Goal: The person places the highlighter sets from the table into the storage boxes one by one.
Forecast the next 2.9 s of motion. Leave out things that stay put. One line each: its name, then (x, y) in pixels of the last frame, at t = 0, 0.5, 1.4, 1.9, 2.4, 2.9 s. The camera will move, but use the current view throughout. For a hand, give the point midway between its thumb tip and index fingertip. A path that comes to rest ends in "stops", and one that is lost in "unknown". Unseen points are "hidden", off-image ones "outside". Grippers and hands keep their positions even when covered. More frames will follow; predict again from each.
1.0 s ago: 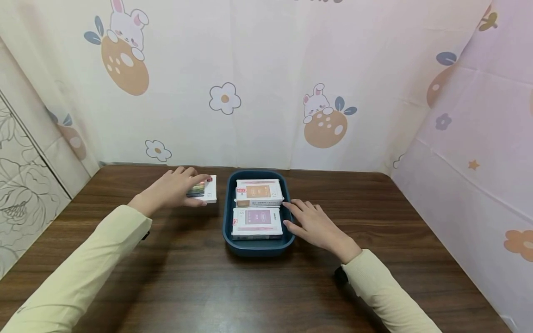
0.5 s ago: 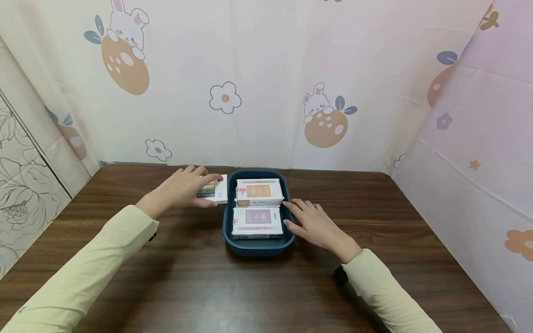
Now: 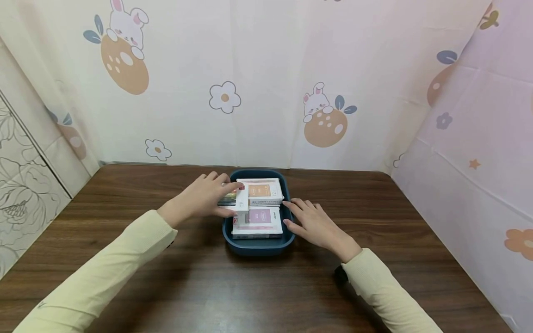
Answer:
white highlighter box with multicolored picture: (228, 199) (248, 203) (259, 210) (259, 217) stops
left hand: (247, 201) (266, 206) (281, 215) (281, 220) stops

